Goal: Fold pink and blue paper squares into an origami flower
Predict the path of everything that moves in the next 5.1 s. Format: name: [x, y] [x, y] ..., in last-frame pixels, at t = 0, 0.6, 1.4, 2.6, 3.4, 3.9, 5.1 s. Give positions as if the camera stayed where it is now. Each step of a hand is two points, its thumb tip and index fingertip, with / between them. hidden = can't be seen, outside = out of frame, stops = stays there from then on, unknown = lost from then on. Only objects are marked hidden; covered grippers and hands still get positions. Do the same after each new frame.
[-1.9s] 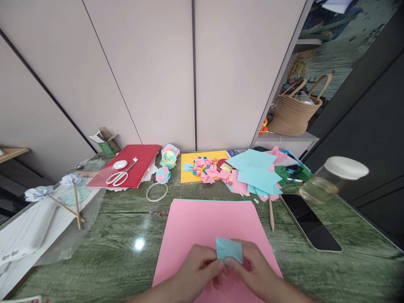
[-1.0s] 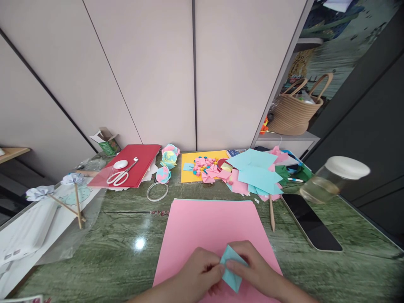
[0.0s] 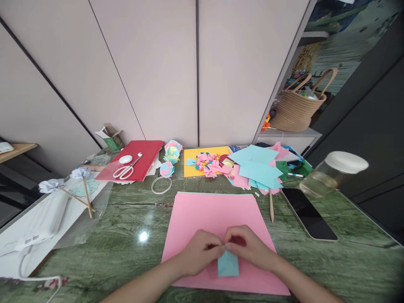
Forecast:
light blue folded paper: [228, 263] [227, 230] [226, 234] [226, 234] [226, 234] [229, 241] [211, 232]
thin white tape roll: [162, 185] [160, 187] [207, 211] [203, 213] [192, 198] [172, 190] [172, 190]
left hand: [224, 249]/[211, 255] [166, 194]/[167, 192] [213, 226]/[215, 216] [211, 227]/[212, 223] [198, 210]/[198, 208] [190, 205]/[195, 196] [213, 220]/[211, 211]
right hand: [226, 245]/[229, 251] [231, 220]/[234, 225] [228, 219]/[218, 210] [221, 225]/[218, 224] [237, 203]/[234, 196] [228, 230]/[218, 201] [218, 230]/[217, 204]

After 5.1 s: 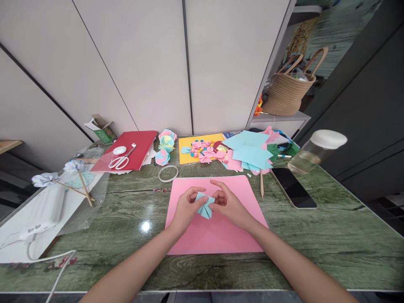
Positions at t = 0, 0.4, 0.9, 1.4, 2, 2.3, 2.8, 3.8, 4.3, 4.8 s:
light blue folded paper: [205, 205] [209, 194] [208, 194] [208, 194] [208, 194] [207, 195] [205, 195] [201, 197] [201, 197] [204, 195]
left hand: [207, 197]/[205, 191] [209, 202]/[208, 197] [209, 203]/[209, 199] [209, 202]/[209, 198] [209, 203]/[209, 197] [209, 203]/[208, 198] [208, 202]/[209, 197] [211, 206]/[210, 201] [209, 209]/[208, 202] [209, 203]/[208, 198]
right hand: [212, 205]/[211, 184] [217, 196]/[220, 175] [214, 198]/[216, 177] [213, 200]/[215, 178] [214, 198]/[215, 179] [213, 200]/[215, 179] [214, 198]/[217, 178] [213, 201]/[213, 181] [213, 203]/[214, 179] [215, 202]/[217, 176]

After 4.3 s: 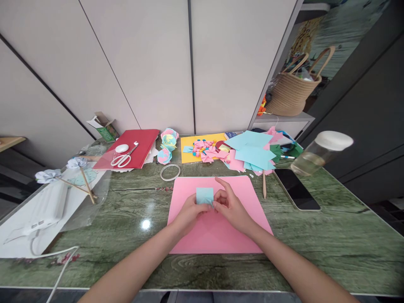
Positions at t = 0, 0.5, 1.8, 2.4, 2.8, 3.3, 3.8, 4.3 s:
left hand: [212, 208]/[210, 201] [212, 202]/[210, 197] [211, 201]/[211, 194] [211, 201]/[211, 195] [210, 201]/[210, 196] stops
right hand: [216, 203]/[217, 179] [218, 202]/[220, 176] [225, 200]/[213, 195] stops

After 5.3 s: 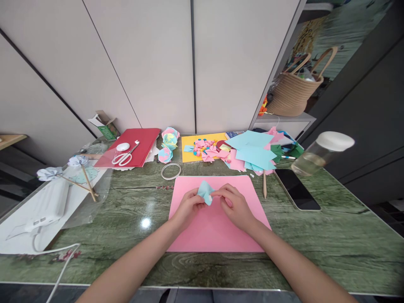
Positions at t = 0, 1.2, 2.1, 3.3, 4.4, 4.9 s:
left hand: [205, 201]/[208, 197] [214, 202]/[214, 197] [217, 207]/[218, 200] [212, 203]/[214, 197] [210, 204]/[213, 199] [211, 204]/[210, 203]
right hand: [225, 200]/[210, 195] [218, 197]/[220, 200] [219, 199]/[218, 202] [217, 197]/[220, 203] [217, 199]/[214, 201] [218, 200]/[215, 203]

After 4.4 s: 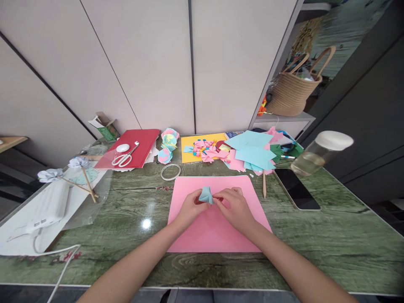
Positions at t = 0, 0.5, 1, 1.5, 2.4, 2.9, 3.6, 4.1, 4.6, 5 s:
left hand: [210, 205]/[212, 200] [210, 204]/[210, 203] [209, 205]/[209, 204] [209, 205]/[209, 203] [210, 204]/[211, 201] [211, 204]/[211, 200] [210, 206]/[211, 202] [206, 198]/[207, 195] [207, 196]/[208, 195] [207, 195]/[209, 192]
right hand: [217, 199]/[214, 201] [218, 200]/[214, 203] [217, 201]/[215, 205] [218, 201]/[215, 204] [218, 200]/[217, 203] [218, 200]/[218, 203] [219, 202]/[220, 204] [256, 169]/[260, 158] [228, 160]/[226, 158] [229, 158]/[227, 158]

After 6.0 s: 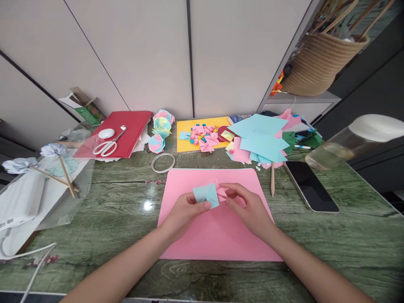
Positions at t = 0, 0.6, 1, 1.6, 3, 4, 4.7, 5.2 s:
right hand: [230, 200]/[222, 187] [229, 194]/[227, 196] [230, 194]/[228, 196] [229, 198]/[225, 197] [226, 201]/[225, 202] [226, 201]/[225, 202] [225, 201]/[225, 193] [224, 202]/[225, 194]

